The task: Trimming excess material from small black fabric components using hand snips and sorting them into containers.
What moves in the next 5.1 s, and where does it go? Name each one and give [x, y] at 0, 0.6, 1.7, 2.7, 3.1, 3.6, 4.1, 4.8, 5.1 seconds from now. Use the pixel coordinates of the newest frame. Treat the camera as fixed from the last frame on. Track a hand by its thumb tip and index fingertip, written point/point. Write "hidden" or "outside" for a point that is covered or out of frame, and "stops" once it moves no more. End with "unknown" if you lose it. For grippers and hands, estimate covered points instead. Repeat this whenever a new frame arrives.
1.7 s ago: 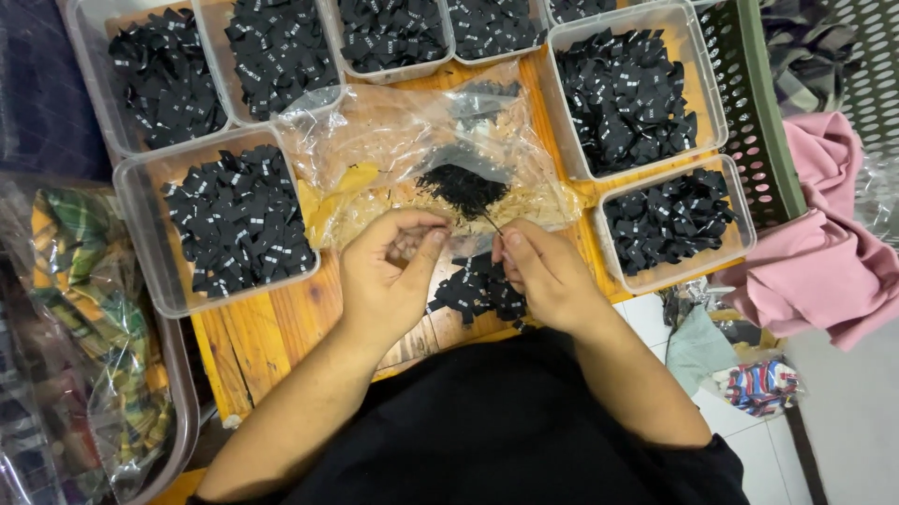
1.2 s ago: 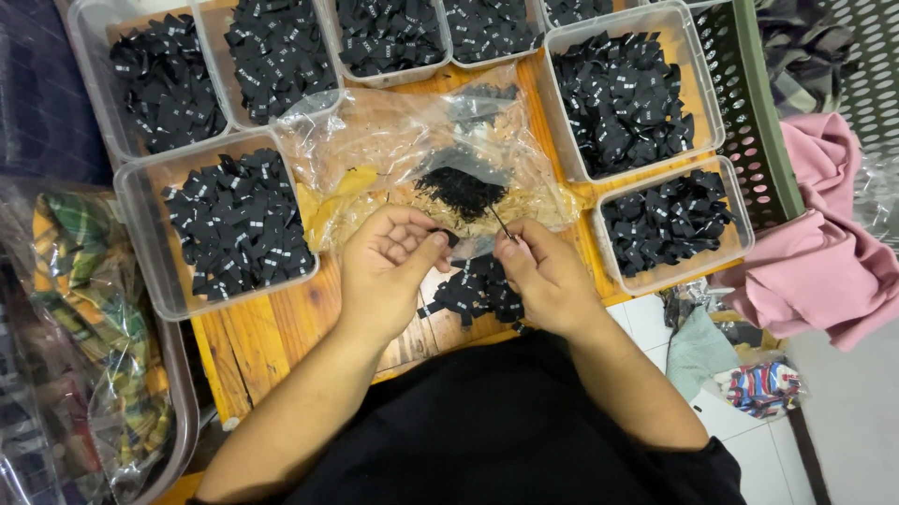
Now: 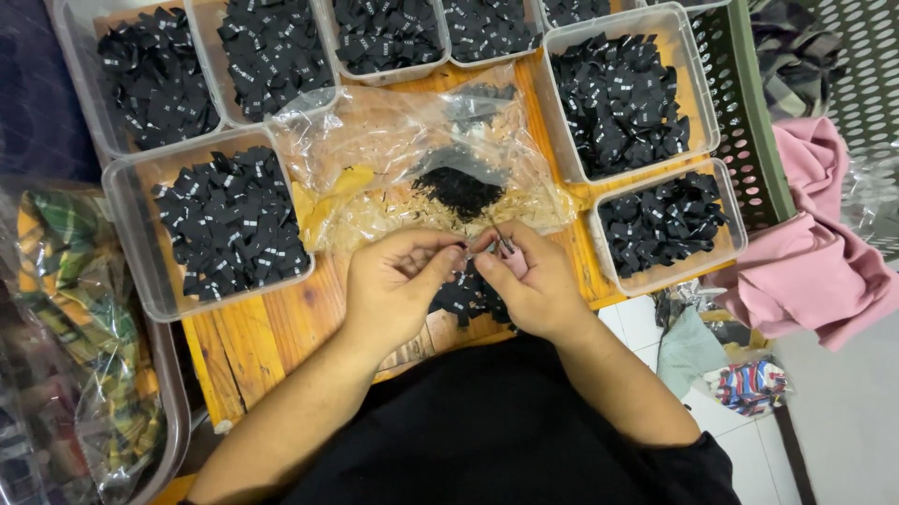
pink-handled thread snips: [508, 250] [485, 261] [479, 264] [476, 264] [476, 264] [474, 259] [474, 259] [485, 244] [496, 239]
small black fabric label: [468, 251] [456, 245] [455, 250] [453, 251] [452, 251] [452, 248] [452, 249] [446, 235] [438, 236]
left hand: [457, 248]/[460, 231] [445, 249]/[451, 237] [447, 253]/[450, 246] [446, 252]/[448, 250] [443, 252]/[447, 249] [443, 249]/[446, 246] [442, 252]/[446, 249] [440, 239]/[446, 231] [411, 226]/[438, 217]
right hand: [473, 250]/[474, 242] [489, 264]/[482, 270] [482, 266]/[481, 279] [479, 266]/[477, 283] [479, 264]/[479, 282] [477, 261]/[479, 275] [474, 261]/[479, 273] [492, 244]/[489, 264] [504, 240]/[495, 260]

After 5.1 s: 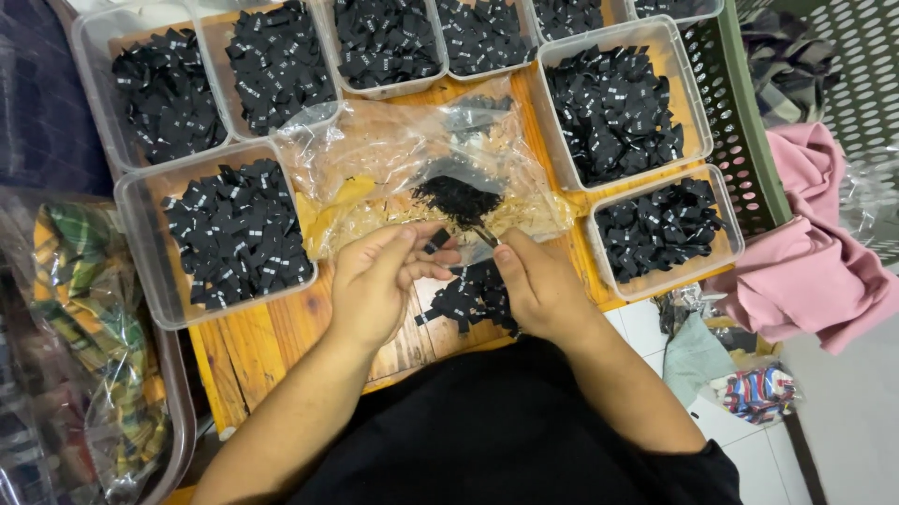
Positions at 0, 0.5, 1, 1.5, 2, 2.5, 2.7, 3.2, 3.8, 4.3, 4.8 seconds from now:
pink-handled thread snips: [494, 244] [498, 250] [508, 256] [515, 250] [529, 256] [515, 265] [514, 264] [505, 300] [515, 282] [516, 282] [513, 269]
small black fabric label: hidden hidden hidden hidden hidden hidden hidden [462, 310] [448, 311] [469, 270] [465, 258]
left hand: [410, 232]/[437, 223] [421, 261]/[430, 228] [321, 54]/[334, 12] [342, 39]/outside [444, 313]/[455, 298] [455, 332]/[456, 309] [456, 322]/[457, 316] [459, 317]/[463, 307] [460, 318]/[462, 298] [475, 277]/[468, 263] [459, 262]/[462, 244]
right hand: [502, 245]/[494, 265] [510, 247]/[500, 272] [515, 263]/[521, 286] [521, 257]/[522, 275] [540, 257]/[526, 281] [524, 268]/[513, 284] [526, 266]/[513, 286] [479, 320]/[483, 287] [482, 292]/[481, 284] [474, 289]/[478, 277] [517, 274]/[493, 280]

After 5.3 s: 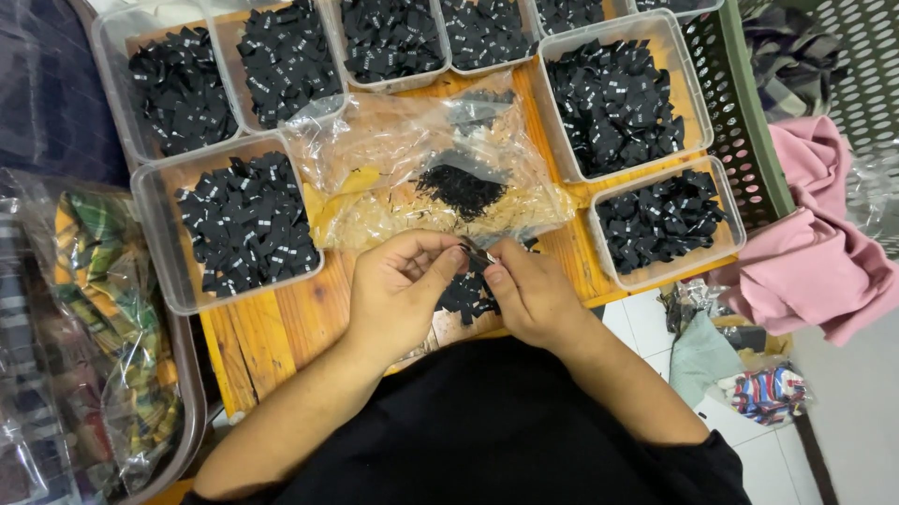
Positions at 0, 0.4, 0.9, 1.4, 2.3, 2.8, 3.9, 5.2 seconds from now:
pink-handled thread snips: [487, 261] [483, 257] [476, 252] [475, 248] [491, 232] [490, 235] [477, 247] [470, 247]
small black fabric label: [465, 248] [462, 244] [456, 238] [455, 233] [451, 231] [439, 224] [447, 233] [449, 235]
left hand: [460, 253]/[461, 240] [457, 247]/[458, 238] [447, 241]/[451, 232] [447, 235]/[452, 230] [441, 224]/[454, 213] [442, 230]/[439, 205] [444, 237]/[432, 225] [441, 237]/[401, 217]
right hand: [493, 266]/[487, 268] [492, 260]/[485, 270] [484, 251]/[481, 267] [483, 249]/[482, 264] [504, 228]/[496, 257] [501, 230]/[494, 258] [482, 245]/[472, 255] [477, 248]/[470, 260]

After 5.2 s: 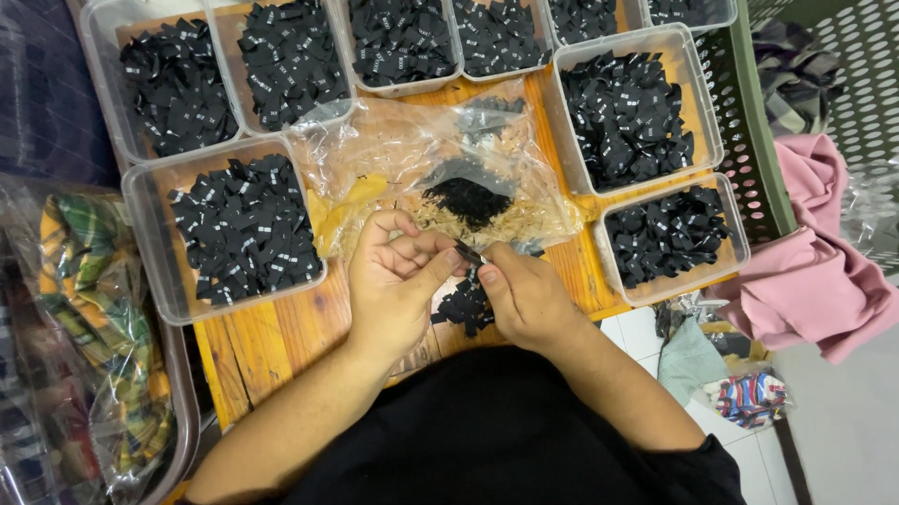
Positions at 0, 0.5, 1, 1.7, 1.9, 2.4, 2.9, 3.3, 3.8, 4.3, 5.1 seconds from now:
pink-handled thread snips: [482, 262] [481, 261] [480, 259] [503, 246] [509, 246] [515, 249] [514, 253] [512, 254] [510, 257] [518, 256] [521, 272]
left hand: [455, 254]/[414, 232] [455, 252]/[417, 228] [457, 251]/[425, 225] [452, 244]/[432, 211] [431, 242]/[431, 211] [451, 265]/[434, 234] [241, 234]/[231, 223] [240, 231]/[238, 212] [440, 333]/[449, 313] [433, 329]/[441, 304] [474, 293]/[482, 251]
right hand: [489, 264]/[481, 274] [489, 262]/[483, 276] [488, 261]/[483, 276] [520, 246]/[508, 271] [523, 245]/[510, 270] [531, 249]/[513, 271] [528, 255]/[512, 282] [523, 257]/[509, 281] [523, 259]/[508, 278] [531, 255]/[515, 277] [486, 278]/[483, 259]

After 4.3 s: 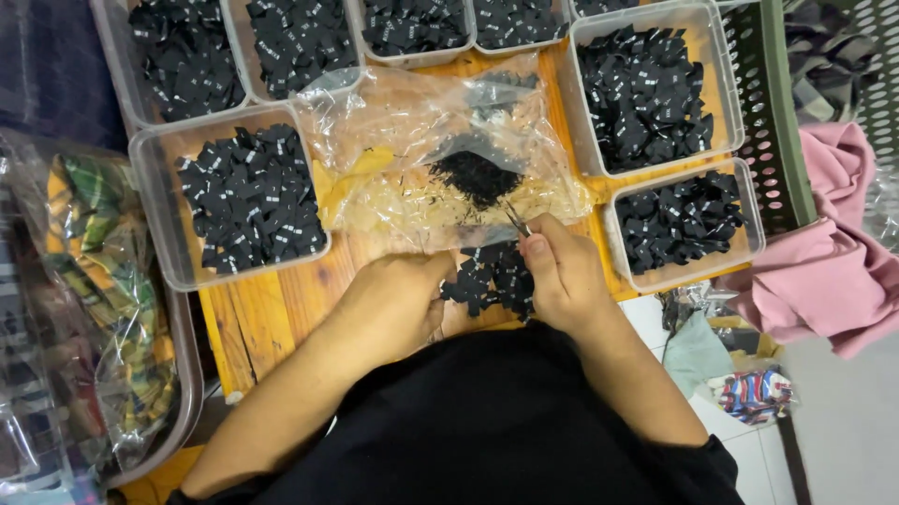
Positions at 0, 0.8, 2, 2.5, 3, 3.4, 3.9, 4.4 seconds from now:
pink-handled thread snips: [527, 233] [528, 249] [508, 236] [501, 243] [501, 243] [498, 238] [492, 228] [516, 221]
small black fabric label: hidden [493, 248] [480, 220] [483, 226] [485, 226] [482, 220] [475, 209] [473, 210]
left hand: [438, 305]/[447, 280] [480, 267]/[490, 224] [476, 221]/[481, 211] [473, 225]/[479, 218] [476, 231]/[482, 223] [477, 219]/[484, 213] [475, 213]/[478, 208] [466, 215]/[471, 202]
right hand: [540, 232]/[522, 254] [493, 253]/[491, 234] [521, 239]/[498, 254] [510, 246]/[494, 248] [512, 244]/[496, 250] [510, 240]/[495, 254] [498, 232]/[493, 250] [523, 221]/[509, 238]

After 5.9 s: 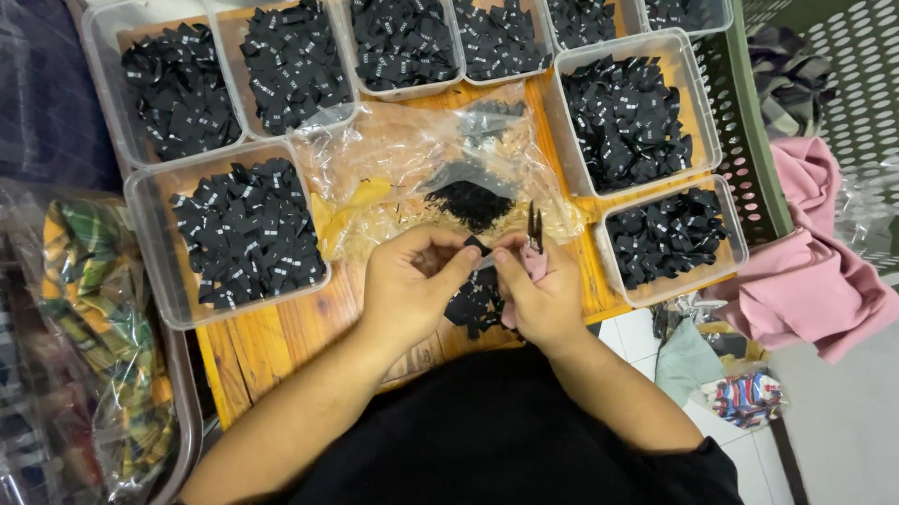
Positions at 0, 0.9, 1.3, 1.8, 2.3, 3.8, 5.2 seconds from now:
pink-handled thread snips: [534, 255] [536, 253] [533, 258] [495, 264] [491, 263] [500, 244] [534, 253]
small black fabric label: [478, 245] [484, 254] [481, 249] [474, 246] [474, 248] [465, 235] [322, 278]
left hand: [473, 250]/[466, 245] [473, 258]/[475, 248] [473, 252]/[476, 236] [467, 249]/[470, 240] [468, 251]/[472, 242] [458, 240]/[463, 231] [357, 234]/[372, 244]
right hand: [502, 247]/[497, 240] [495, 250]/[496, 241] [492, 245]/[491, 239] [504, 267]/[491, 269] [496, 262]/[482, 270] [511, 246]/[501, 261] [540, 260]/[537, 274]

